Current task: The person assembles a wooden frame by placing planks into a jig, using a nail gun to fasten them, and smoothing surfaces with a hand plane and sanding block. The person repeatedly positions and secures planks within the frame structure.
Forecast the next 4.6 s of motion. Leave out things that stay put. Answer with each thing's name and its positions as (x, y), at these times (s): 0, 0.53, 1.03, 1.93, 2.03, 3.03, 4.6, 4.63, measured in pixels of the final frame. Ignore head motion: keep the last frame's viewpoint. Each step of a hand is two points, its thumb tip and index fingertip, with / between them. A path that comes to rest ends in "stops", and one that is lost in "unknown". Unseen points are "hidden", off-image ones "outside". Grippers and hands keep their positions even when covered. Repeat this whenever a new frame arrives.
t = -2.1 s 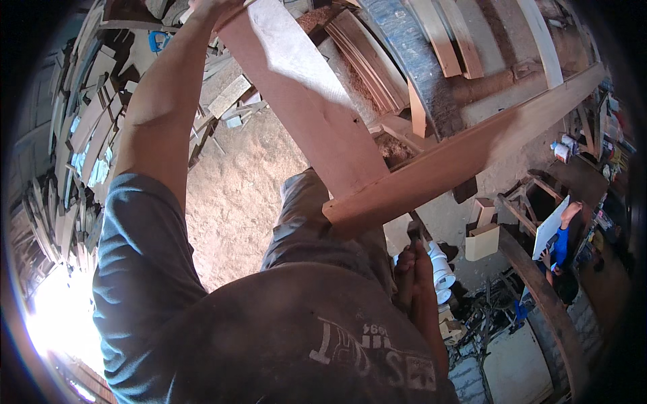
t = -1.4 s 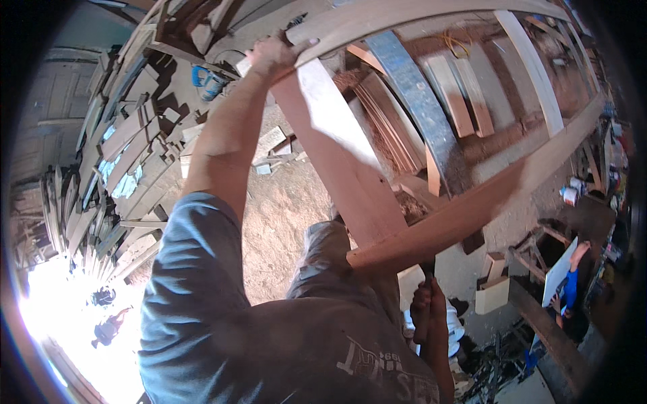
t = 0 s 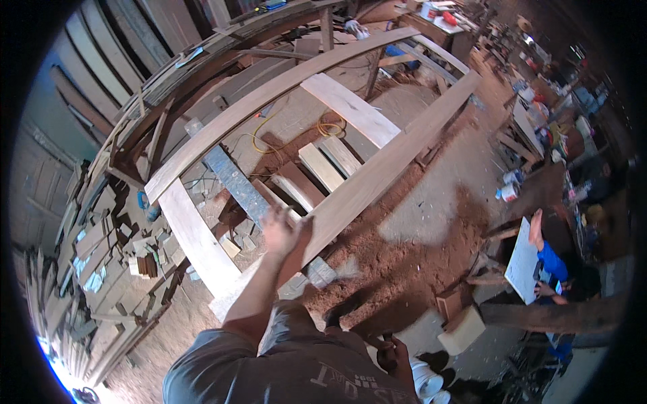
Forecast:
square-headed hammer with wooden handle: (389, 345) (434, 302) (491, 191) (335, 53) (320, 52) (288, 55) (292, 69) (291, 68)
left hand: (303, 220)/(290, 207) (356, 178)/(338, 169) (378, 143)/(368, 159) (344, 112)/(340, 129) (345, 111)/(344, 127) (347, 112)/(350, 126) stops
right hand: (393, 335)/(389, 340) (440, 293)/(435, 296) (478, 206)/(477, 213) (339, 51)/(344, 55) (322, 50)/(328, 54) (290, 59)/(296, 59) (292, 69)/(300, 66) (292, 69)/(299, 66)

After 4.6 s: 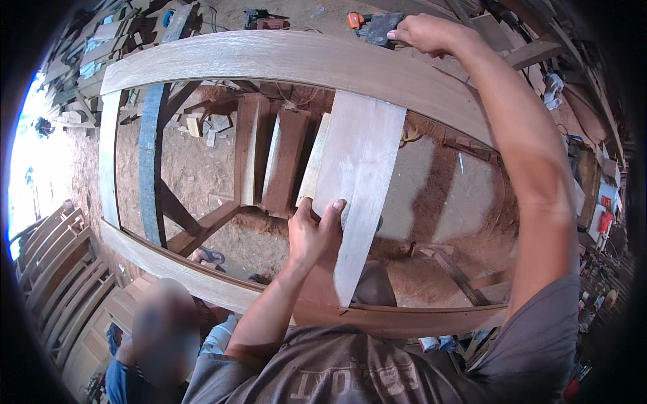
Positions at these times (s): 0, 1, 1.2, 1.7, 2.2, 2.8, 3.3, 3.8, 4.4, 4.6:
square-headed hammer with wooden handle: (390, 31) hidden hidden (403, 33) (444, 58) (394, 295) (375, 298) (408, 260) (383, 79) (300, 89)
left hand: (341, 202)/(322, 219) (346, 201)/(322, 215) (347, 203)/(320, 214) (346, 205)/(319, 217) (347, 204)/(320, 207) (328, 266)/(301, 244) (323, 264)/(300, 236) (340, 230)/(305, 195) (370, 163)/(330, 125) (371, 164)/(333, 142)

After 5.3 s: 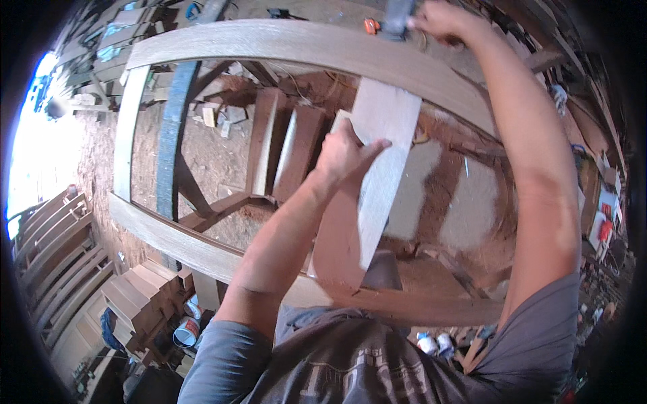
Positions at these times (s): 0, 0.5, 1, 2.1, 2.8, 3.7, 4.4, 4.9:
square-headed hammer with wooden handle: (404, 20) (425, 42) (443, 202) (393, 303) (411, 338) (451, 353) (512, 318) (548, 274)
left hand: (387, 145)/(349, 132) (382, 145)/(349, 129) (376, 177)/(332, 142) (357, 211)/(323, 170) (428, 273)/(439, 253) (489, 296)/(491, 279) (517, 284)/(514, 283) (592, 344)/(598, 337)
right hand: (408, 25)/(424, 33) (431, 43)/(443, 47) (441, 210)/(436, 216) (384, 319)/(394, 309) (403, 350)/(406, 340) (448, 358)/(444, 356) (511, 325)/(509, 325) (546, 283)/(547, 275)

